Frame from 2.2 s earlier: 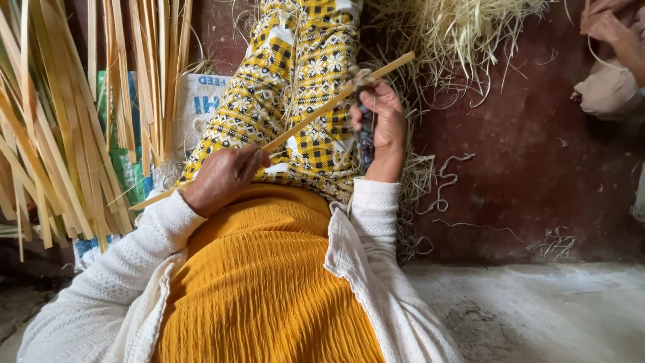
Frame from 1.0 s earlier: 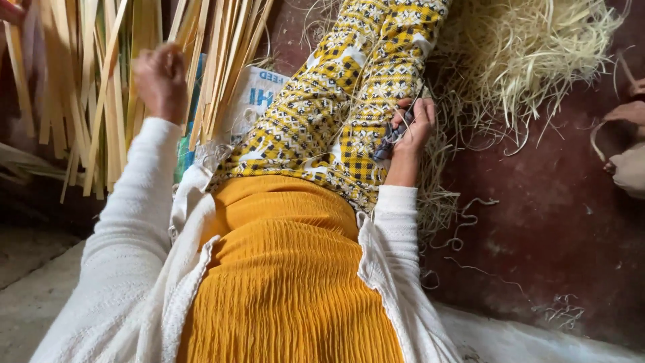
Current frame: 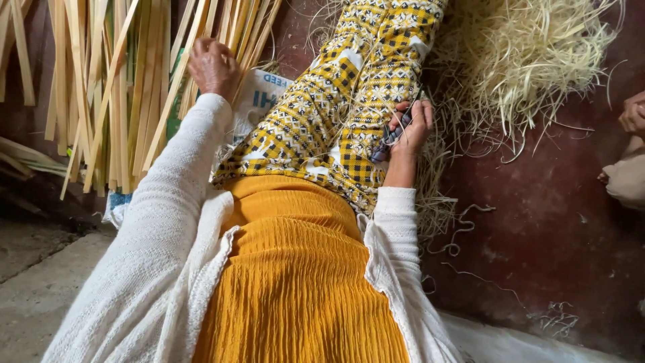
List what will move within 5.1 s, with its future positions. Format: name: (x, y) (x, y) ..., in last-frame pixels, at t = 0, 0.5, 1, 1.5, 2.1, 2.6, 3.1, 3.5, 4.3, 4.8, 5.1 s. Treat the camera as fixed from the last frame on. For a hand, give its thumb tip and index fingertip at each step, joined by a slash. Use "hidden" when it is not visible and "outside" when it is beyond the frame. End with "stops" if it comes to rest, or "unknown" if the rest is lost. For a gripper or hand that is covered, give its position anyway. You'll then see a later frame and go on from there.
small knife with dark wrapped handle: (395, 132) (395, 133) (396, 135) (399, 137) (400, 137) (399, 138) (399, 137) (400, 138) (380, 149) (384, 151) (417, 144)
thin bamboo strip: hidden hidden hidden hidden hidden hidden hidden (263, 35) (397, 98) (389, 103) (395, 113)
bundle of bamboo strips: (234, 45) (237, 46) (235, 55) (236, 56) (234, 61) (233, 61) (237, 52) (237, 49) (254, 50) stops
left hand: (230, 57)/(230, 57) (248, 62)/(242, 69) (210, 70)/(217, 60) (229, 52)/(226, 41) (192, 38)/(205, 31) (202, 49)/(214, 46) (247, 63)/(241, 49) (248, 54)/(251, 51) (375, 115)/(373, 117) (379, 115)/(371, 123) (361, 132)/(355, 138)
right hand: (416, 101)/(411, 108) (415, 103)/(412, 107) (418, 106)/(414, 112) (422, 108)/(419, 113) (422, 109)/(420, 114) (422, 109)/(420, 113) (421, 108)/(419, 113) (419, 111)/(418, 111) (381, 120)/(382, 109) (386, 122)/(386, 110) (423, 114)/(426, 101)

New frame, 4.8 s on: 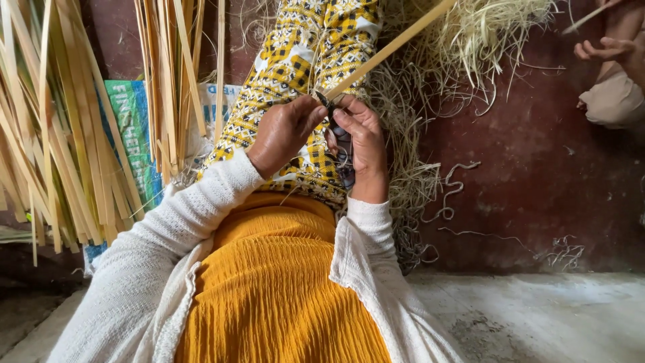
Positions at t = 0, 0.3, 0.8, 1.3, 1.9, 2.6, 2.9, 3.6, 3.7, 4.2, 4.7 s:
small knife with dark wrapped handle: (342, 143) (370, 130) (428, 105) (377, 137) (362, 127) (342, 124) (345, 127) (356, 120) (356, 122) (359, 133) (343, 140)
thin bamboo strip: (333, 93) (341, 102) (327, 117) (306, 95) (267, 83) hidden hidden hidden hidden hidden hidden
thin bamboo strip: hidden hidden hidden hidden hidden hidden (191, 41) (279, 94) (295, 109) (325, 110) (332, 105)
left hand: (325, 108)/(319, 118) (312, 129)/(309, 136) (303, 136)/(299, 142) (287, 114)/(288, 112) (235, 114)/(237, 112) (167, 82)/(157, 64) (172, 56)/(179, 43) (228, 146)/(234, 137) (234, 155)/(242, 140) (267, 147)/(277, 117) (317, 119)/(331, 102)
right hand: (335, 113)/(332, 100) (368, 97)/(367, 83) (449, 63)/(452, 34) (379, 98)/(377, 62) (361, 93)/(357, 84) (338, 91)/(335, 87) (343, 93)/(345, 94) (354, 82)/(356, 53) (356, 88)/(350, 58) (367, 98)/(354, 89) (351, 113)/(334, 113)

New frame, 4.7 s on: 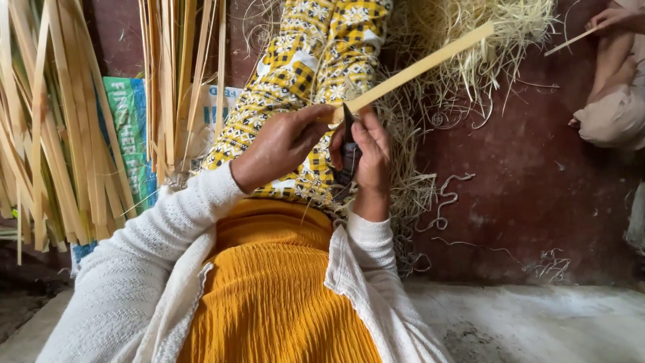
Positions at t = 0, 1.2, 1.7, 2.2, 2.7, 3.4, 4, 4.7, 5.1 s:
small knife with dark wrapped handle: (348, 149) (338, 160) (342, 160) (401, 140) (396, 154) (340, 157) (347, 153) (456, 142) (337, 153)
thin bamboo strip: (338, 114) (351, 123) (348, 126) (314, 138) (312, 115) (329, 112) (335, 116) (271, 126) (309, 111)
left hand: (322, 127)/(337, 110) (338, 139)/(343, 118) (340, 143)/(338, 131) (313, 149)/(314, 137) (309, 128)/(312, 126) (326, 129)/(322, 127) (330, 129)/(311, 143) (273, 133)/(264, 153) (320, 119)/(318, 113)
right hand: (358, 123)/(339, 122) (344, 141)/(346, 114) (354, 139)/(359, 111) (426, 114)/(412, 118) (413, 111)/(408, 96) (336, 126)/(335, 108) (347, 124)/(347, 122) (493, 112)/(501, 93) (333, 126)/(330, 99)

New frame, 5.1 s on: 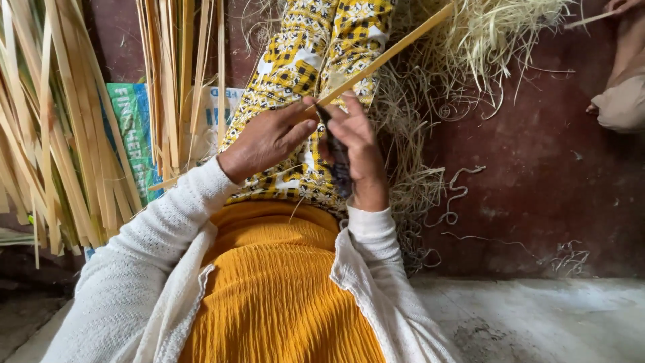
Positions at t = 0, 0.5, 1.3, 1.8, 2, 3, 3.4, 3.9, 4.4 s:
small knife with dark wrapped handle: (337, 151) (336, 149) (364, 143) (439, 132) (404, 143) (391, 140) (424, 144) (337, 156) (340, 156)
thin bamboo strip: (307, 109) (306, 118) (291, 138) (249, 151) (271, 134) (285, 147) (280, 121) (326, 113) (316, 121)
left hand: (318, 117)/(317, 111) (313, 119)/(310, 127) (302, 134)/(287, 156) (264, 147)/(262, 156) (273, 135)/(281, 136) (297, 146)/(301, 145) (281, 124)/(288, 124) (331, 124)/(330, 122) (330, 128)/(326, 123)
right hand: (332, 124)/(329, 96) (328, 123)/(324, 106) (362, 110)/(362, 99) (466, 95)/(470, 104) (414, 101)/(420, 84) (395, 105)/(398, 98) (445, 105)/(434, 94) (334, 134)/(334, 101) (335, 130)/(340, 103)

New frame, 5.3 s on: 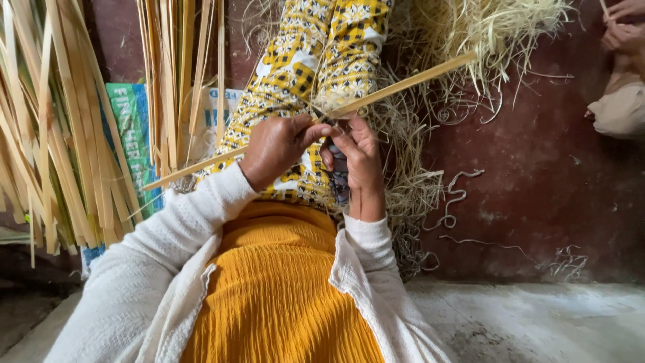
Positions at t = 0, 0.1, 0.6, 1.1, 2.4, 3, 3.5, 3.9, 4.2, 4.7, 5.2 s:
small knife with dark wrapped handle: (338, 159) (336, 163) (344, 157) (396, 151) (359, 153) (423, 147) (357, 156) (348, 151) (364, 145) (374, 140) (438, 127)
thin bamboo strip: (312, 121) (301, 127) (309, 131) (282, 153) (321, 120) (284, 147) (292, 127) (294, 130) (291, 135) (271, 147) (246, 146)
left hand: (326, 126)/(309, 139) (326, 126)/(310, 136) (325, 132)/(308, 149) (302, 151)/(283, 167) (334, 122)/(330, 126) (294, 146)/(295, 149) (311, 123)/(311, 124) (313, 125)/(314, 127) (307, 131)/(308, 133) (293, 143)/(294, 140) (263, 139)/(267, 138)
right hand: (333, 131)/(331, 113) (330, 131)/(327, 111) (339, 132)/(338, 116) (406, 115)/(410, 107) (361, 119)/(362, 101) (449, 102)/(443, 85) (355, 126)/(353, 94) (339, 123)/(341, 110) (354, 117)/(358, 103) (369, 110)/(371, 98) (458, 88)/(464, 85)

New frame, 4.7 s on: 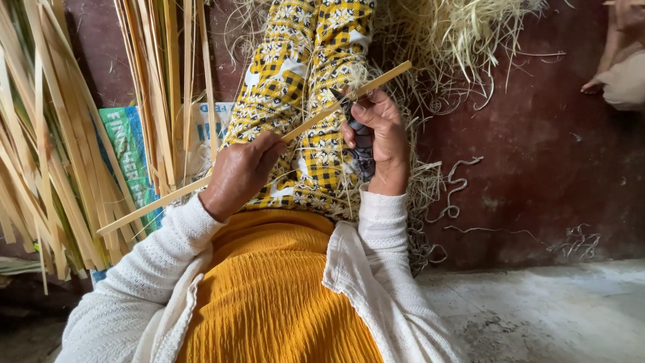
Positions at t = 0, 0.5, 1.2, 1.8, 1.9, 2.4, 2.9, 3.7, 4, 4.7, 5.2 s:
small knife with dark wrapped handle: (360, 137) (425, 118) (333, 151) (368, 129) (369, 128) (418, 123) (330, 159) (374, 133) (424, 120) (330, 157) (355, 142)
thin bamboo strip: (259, 153) (236, 155) (279, 135) (261, 153) (260, 154) (245, 146) (285, 134) (288, 156) (245, 166) (267, 150) (259, 159)
left hand: (281, 147)/(281, 144) (252, 147)/(256, 145) (288, 131)/(292, 135) (279, 147)/(281, 149) (279, 148)/(282, 150) (251, 142)/(256, 136) (294, 130)/(296, 130) (290, 155)/(294, 156) (259, 163)/(261, 161) (280, 141)/(282, 141) (271, 154)/(274, 151)
right hand: (351, 107)/(352, 95) (440, 76)/(446, 73) (314, 127)/(311, 111) (360, 96)/(361, 83) (360, 97)/(362, 84) (435, 81)/(439, 71) (318, 133)/(314, 127) (371, 105)/(372, 92) (450, 78)/(451, 56) (315, 135)/(314, 122) (346, 114)/(347, 103)

